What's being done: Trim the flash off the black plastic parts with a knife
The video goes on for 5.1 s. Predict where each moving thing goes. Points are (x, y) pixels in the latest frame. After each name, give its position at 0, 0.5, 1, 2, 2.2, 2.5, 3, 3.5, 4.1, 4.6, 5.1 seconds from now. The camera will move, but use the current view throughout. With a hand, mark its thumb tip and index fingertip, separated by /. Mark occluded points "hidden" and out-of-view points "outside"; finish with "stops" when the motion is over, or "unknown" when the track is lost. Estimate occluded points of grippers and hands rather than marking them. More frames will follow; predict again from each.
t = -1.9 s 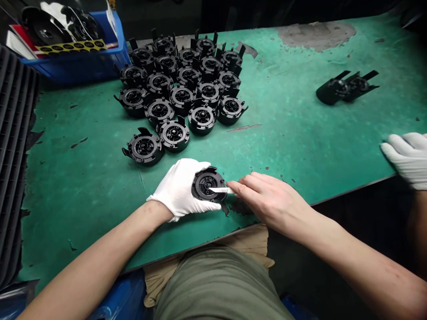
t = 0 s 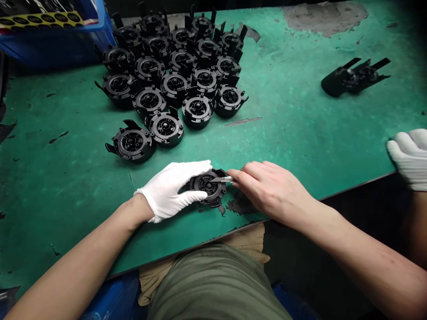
metal trimming knife: (226, 180) (226, 179) (227, 183) (230, 178) (227, 179) (226, 180) (228, 184) (227, 187) (225, 192) (225, 180) (225, 181)
left hand: (208, 194)/(214, 167) (208, 193)/(211, 172) (206, 193)/(210, 173) (209, 205)/(212, 167) (211, 204)/(212, 168) (211, 203)/(213, 172) (212, 203)/(214, 171) (211, 203)/(214, 171) (212, 207)/(210, 174) (216, 217)/(202, 165) (216, 203)/(207, 174)
right hand: (236, 181)/(231, 174) (244, 179)/(233, 176) (246, 184)/(235, 181) (239, 181)/(235, 177) (241, 180)/(234, 177) (247, 183)/(236, 179) (247, 189)/(238, 187) (247, 195)/(238, 189) (237, 197)/(235, 192) (241, 179)/(231, 175) (247, 180)/(232, 176)

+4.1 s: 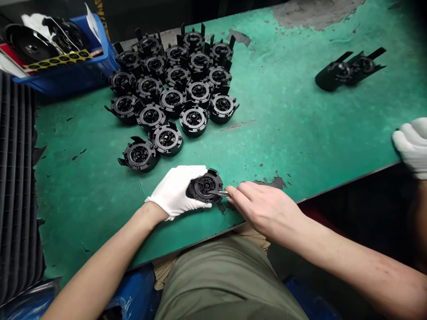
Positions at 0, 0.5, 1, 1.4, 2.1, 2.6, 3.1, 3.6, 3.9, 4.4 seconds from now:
metal trimming knife: (223, 194) (223, 182) (223, 183) (222, 183) (226, 180) (218, 178) (221, 186) (232, 191) (220, 194) (230, 200)
left hand: (213, 207)/(209, 178) (217, 216)/(202, 170) (216, 203)/(207, 178) (215, 204)/(207, 173) (219, 202)/(194, 174) (219, 199)/(197, 176) (220, 198)/(198, 176) (218, 197)/(195, 167) (221, 193)/(203, 177) (210, 196)/(197, 161)
right hand: (234, 197)/(232, 193) (237, 181)/(228, 178) (242, 181)/(229, 179) (238, 180)/(228, 180) (236, 183)/(232, 176) (234, 178)/(228, 178) (233, 185)/(230, 184) (231, 197)/(225, 189) (222, 199)/(212, 193) (228, 206)/(215, 198)

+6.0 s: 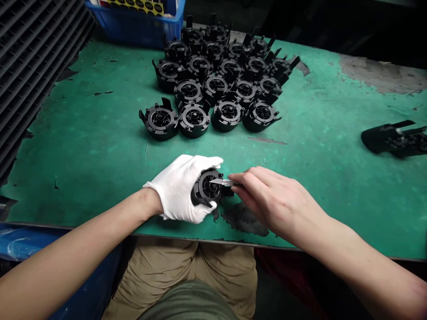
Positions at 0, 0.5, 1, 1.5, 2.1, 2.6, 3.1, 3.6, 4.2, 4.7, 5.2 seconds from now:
round black plastic part: (209, 188) (208, 185) (209, 185) (203, 193) (201, 191) (201, 192) (201, 192) (201, 195) (202, 198) (207, 196) (196, 192)
metal trimming knife: (227, 182) (224, 179) (229, 200) (245, 206) (220, 203) (218, 200) (224, 204) (225, 216) (221, 216) (229, 216) (242, 203)
left hand: (209, 200)/(223, 163) (209, 198)/(220, 163) (217, 207)/(220, 170) (211, 234)/(196, 194) (210, 221)/(210, 176) (211, 221)/(211, 180) (213, 223)/(207, 184) (211, 216)/(182, 203) (208, 209)/(177, 212) (210, 217)/(204, 200) (203, 210)/(199, 167)
right hand: (236, 190)/(235, 184) (244, 188)/(231, 177) (239, 210)/(228, 194) (250, 217)/(245, 202) (226, 218)/(223, 203) (226, 215)/(222, 203) (227, 218)/(224, 204) (226, 228)/(223, 210) (226, 233)/(221, 217) (233, 231)/(229, 213) (242, 212)/(238, 199)

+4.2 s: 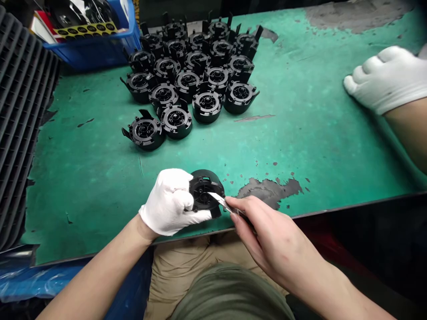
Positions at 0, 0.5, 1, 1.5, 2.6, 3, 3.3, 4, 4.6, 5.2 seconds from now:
round black plastic part: (205, 193) (208, 190) (196, 189) (204, 193) (203, 196) stops
metal trimming knife: (227, 204) (234, 202) (243, 186) (226, 179) (226, 180) (226, 185) (226, 188) (228, 193) (227, 196) (219, 199)
left hand: (213, 202)/(184, 212) (217, 208)/(206, 194) (206, 203)/(193, 164) (211, 210)/(211, 167) (202, 205)/(215, 174) (202, 206)/(217, 178) (202, 205)/(215, 175) (206, 204)/(216, 174) stops
right hand: (236, 218)/(227, 205) (242, 215)/(232, 199) (246, 194)/(238, 184) (230, 182)/(223, 176) (227, 177)/(222, 175) (233, 181)/(224, 178) (235, 186)/(229, 182) (241, 198)/(233, 192) (241, 201)/(232, 193) (231, 213)/(220, 194)

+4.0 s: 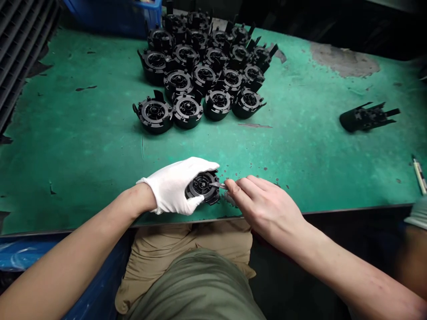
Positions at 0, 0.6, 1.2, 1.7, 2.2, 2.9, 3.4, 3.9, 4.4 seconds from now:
round black plastic part: (203, 187) (204, 186) (203, 186) (198, 175) (199, 176) (200, 176) (199, 175) (200, 175) (194, 178)
metal trimming knife: (224, 187) (223, 189) (217, 190) (228, 183) (218, 179) (217, 177) (216, 176) (215, 172) (219, 170)
left hand: (203, 193)/(218, 167) (204, 196)/(218, 168) (203, 194)/(219, 169) (206, 192)/(205, 153) (208, 196)/(206, 153) (209, 196)/(207, 154) (208, 196)/(206, 153) (207, 198)/(206, 153) (187, 186)/(208, 155)
right hand: (236, 192)/(229, 186) (236, 195)/(228, 187) (226, 204)/(219, 186) (230, 194)/(225, 172) (225, 191)/(216, 171) (228, 192)/(216, 172) (236, 193)/(219, 171) (239, 182)/(218, 166) (237, 166)/(219, 166)

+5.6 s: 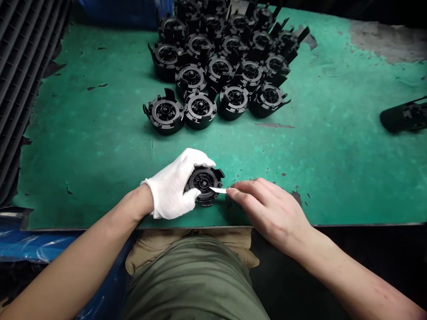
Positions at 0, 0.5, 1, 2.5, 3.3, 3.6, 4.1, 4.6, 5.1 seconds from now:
metal trimming knife: (225, 191) (226, 190) (226, 188) (233, 189) (231, 185) (231, 186) (231, 184) (230, 184) (230, 181)
left hand: (194, 190)/(212, 167) (195, 189)/(212, 168) (195, 189)/(212, 166) (217, 212)/(212, 162) (220, 211)/(212, 175) (220, 211)/(211, 176) (218, 210)/(213, 177) (218, 210)/(211, 180) (220, 210)/(211, 183)
right hand: (244, 197)/(231, 192) (245, 194)/(231, 193) (243, 191)/(234, 191) (245, 203)/(232, 187) (249, 200)/(236, 188) (247, 201)/(235, 189) (248, 197)/(237, 186) (247, 196)/(235, 185) (244, 191)/(235, 183)

